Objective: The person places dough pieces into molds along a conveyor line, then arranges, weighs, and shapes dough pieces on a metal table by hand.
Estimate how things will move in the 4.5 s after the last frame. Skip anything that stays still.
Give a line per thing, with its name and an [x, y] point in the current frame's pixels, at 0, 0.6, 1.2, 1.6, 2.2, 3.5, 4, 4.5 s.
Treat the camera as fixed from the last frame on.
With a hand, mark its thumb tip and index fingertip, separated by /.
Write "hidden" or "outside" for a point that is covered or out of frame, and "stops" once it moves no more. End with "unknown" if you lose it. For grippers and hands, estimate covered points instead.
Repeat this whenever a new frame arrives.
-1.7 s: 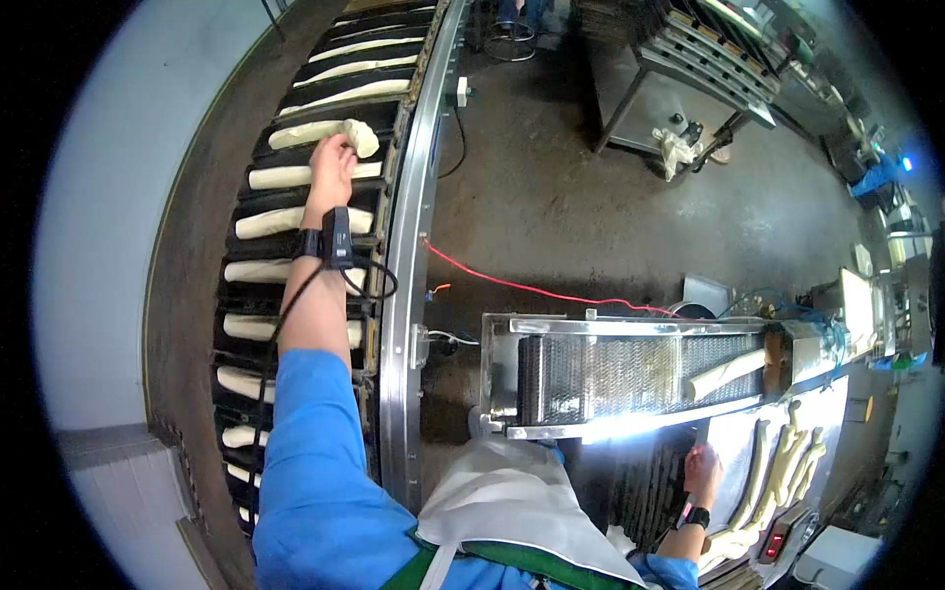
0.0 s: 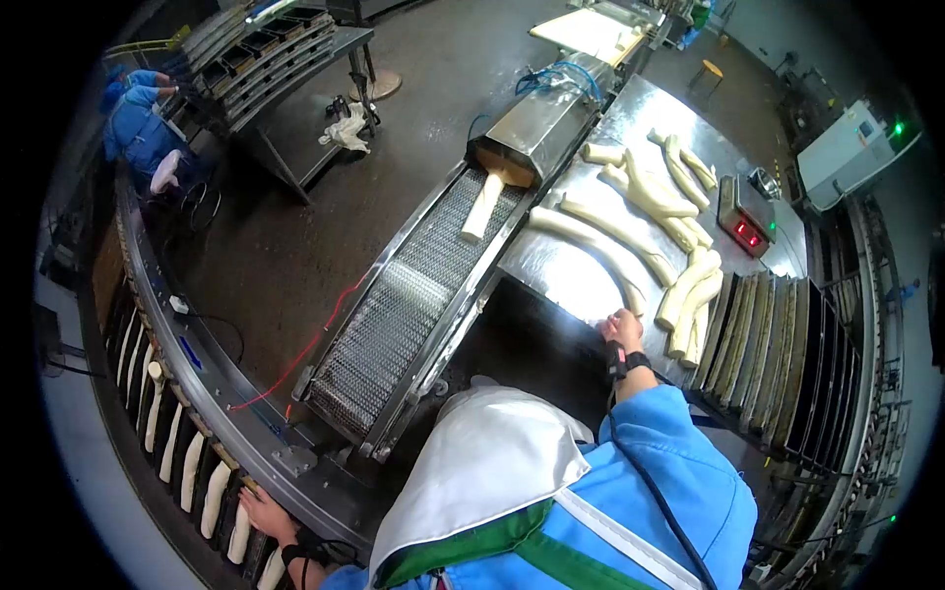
dough log with curled end: [154, 401] [154, 401] [154, 401] [154, 401] [178, 471] hidden hidden hidden
dough log: [594, 248] [604, 228] stops
dough log: [483, 206] [470, 218] [454, 224] [515, 219] [591, 239] stops
dough log: hidden hidden hidden hidden [444, 184] [444, 184] [438, 195] [574, 229]
dough log: [641, 184] [641, 184] [641, 184] [641, 184] [641, 184] [630, 181] [607, 194] [606, 201]
left hand: [257, 487]/[241, 490] [268, 503]/[259, 506] [300, 531]/[296, 535] [217, 511]/[225, 509] [172, 447]/[178, 451] [369, 239]/[363, 218] [438, 224]/[426, 213] [569, 255]/[558, 247]
right hand: [611, 310]/[614, 310] [468, 274]/[455, 252] [423, 294]/[410, 289] [571, 220]/[574, 212] [619, 317]/[614, 317] [655, 192]/[657, 172] [627, 210]/[622, 187] [648, 224]/[645, 220]

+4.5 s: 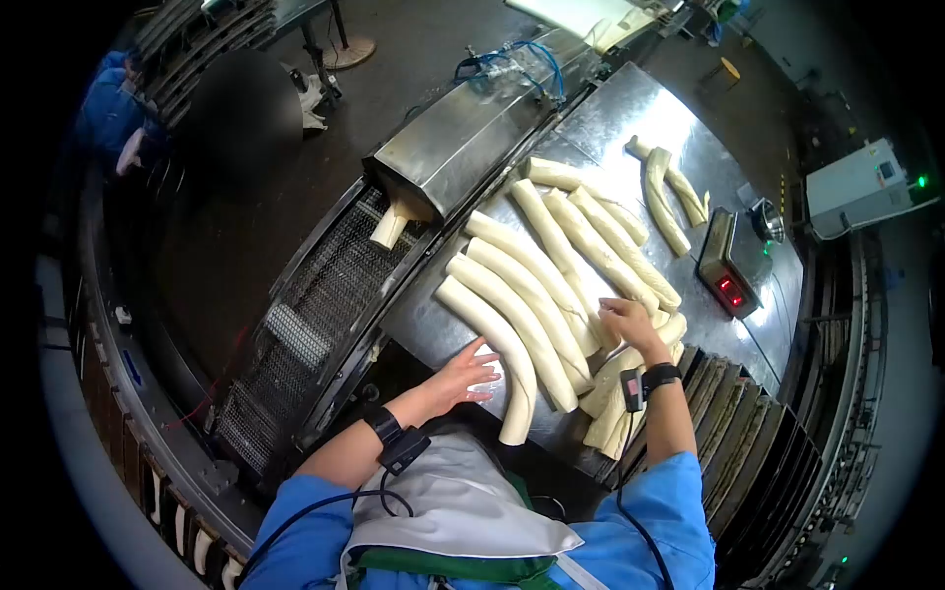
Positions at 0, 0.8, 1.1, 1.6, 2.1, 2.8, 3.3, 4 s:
dough log: [537, 270] [401, 351] [180, 421] [105, 423] [105, 423] [105, 423] [105, 423] [120, 441]
dough log: [537, 299] [417, 361] [199, 443] [128, 457] [128, 457] [135, 461] [149, 470] [129, 475]
dough log: [518, 320] [381, 376] [178, 468] [134, 493] stops
dough log: [499, 345] [342, 397] [153, 491] [166, 504] [174, 512] [175, 532] stops
dough log: [560, 254] [456, 332] [193, 383] [94, 409] stops
dough log: [390, 227] [390, 227] [390, 227] [345, 245] [306, 263] [346, 225] [422, 239] [422, 239]
dough log: hidden hidden hidden hidden hidden [222, 232] [222, 232] [206, 216]
left hand: [492, 371]/[486, 341] [348, 406]/[366, 374] [162, 478]/[165, 450] [159, 499]/[162, 496] [169, 493]/[171, 501] [134, 456]/[134, 464] [141, 477]/[141, 482] [120, 439]/[120, 448]
right hand: [603, 309]/[602, 296] [442, 368]/[439, 335] [166, 435]/[168, 404] [82, 406]/[85, 398] [245, 357]/[233, 327] [304, 237]/[317, 233] [370, 264]/[376, 268] [218, 230]/[226, 227]

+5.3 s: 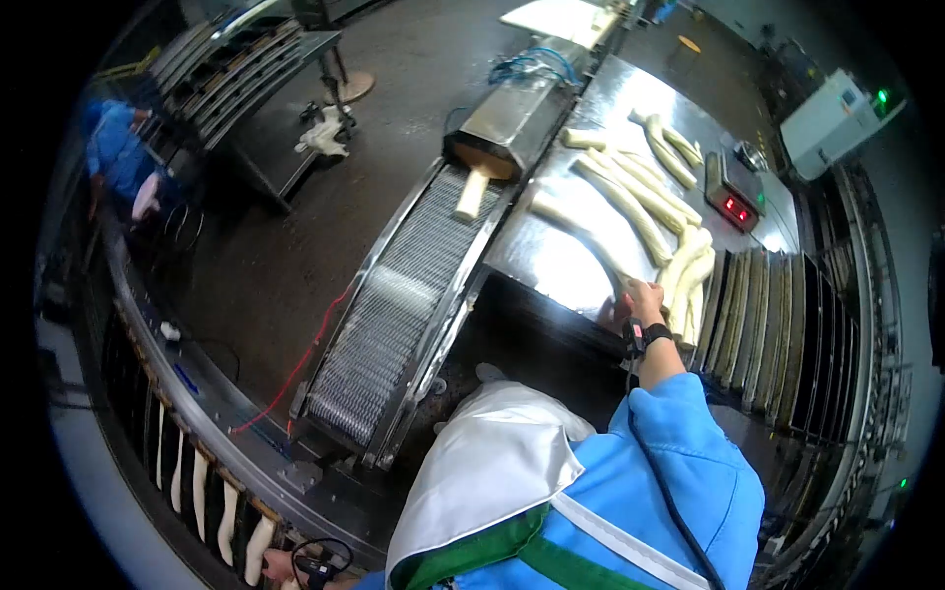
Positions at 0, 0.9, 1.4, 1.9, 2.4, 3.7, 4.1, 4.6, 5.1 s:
dough log: [591, 239] [638, 194] stops
dough log: [694, 277] [693, 248] [635, 203] [589, 229] [596, 232] [577, 223] stops
dough log: [678, 265] [682, 258] [610, 205] [569, 234] [581, 246] [569, 237] stops
dough log: [472, 195] [472, 195] [451, 199] [486, 241] [579, 259] [568, 250] stops
dough log: hidden hidden hidden [523, 153] [523, 153] [447, 203] [518, 223] [577, 240] [563, 243]
left hand: [258, 535]/[247, 540] [275, 368]/[260, 352] [437, 255]/[419, 225] [498, 246]/[485, 247] [568, 260]/[559, 256] [439, 249]/[416, 227] [554, 276]/[523, 254] [580, 251]/[544, 242] [479, 313]/[463, 308]
right hand: [632, 277]/[642, 277] [692, 244]/[685, 249] [656, 243]/[650, 227] [594, 249]/[587, 240] [629, 268]/[621, 240] [615, 254]/[624, 216] [607, 261]/[628, 221] [614, 256]/[620, 218] [593, 276]/[596, 224]

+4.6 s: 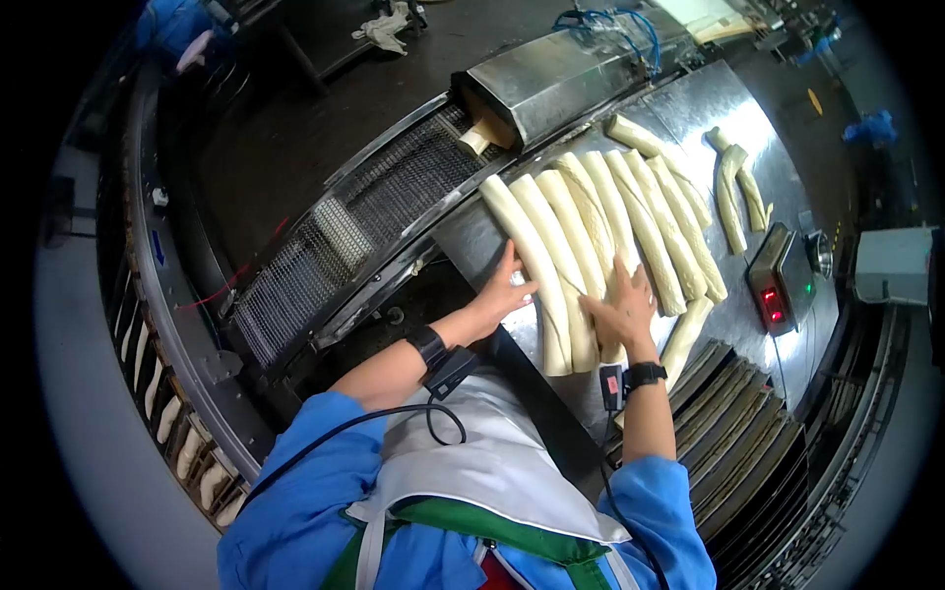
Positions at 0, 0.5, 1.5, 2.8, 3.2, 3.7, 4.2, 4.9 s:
dough log: [477, 139] [477, 139] [477, 139] [477, 139] [384, 218] [348, 258] [322, 284] [512, 223]
left hand: [538, 283]/[510, 249] [392, 304]/[389, 287] [200, 445]/[195, 444] [219, 357]/[202, 336] [295, 315]/[284, 291] [275, 355]/[261, 329] [270, 371]/[274, 358] [326, 242]/[350, 224]
right hand: [586, 303]/[621, 259] [546, 316]/[582, 256] [549, 341]/[579, 302] [550, 326]/[592, 280] [556, 356]/[601, 316] [558, 338]/[605, 310] [551, 337]/[602, 307] [496, 309]/[507, 296]

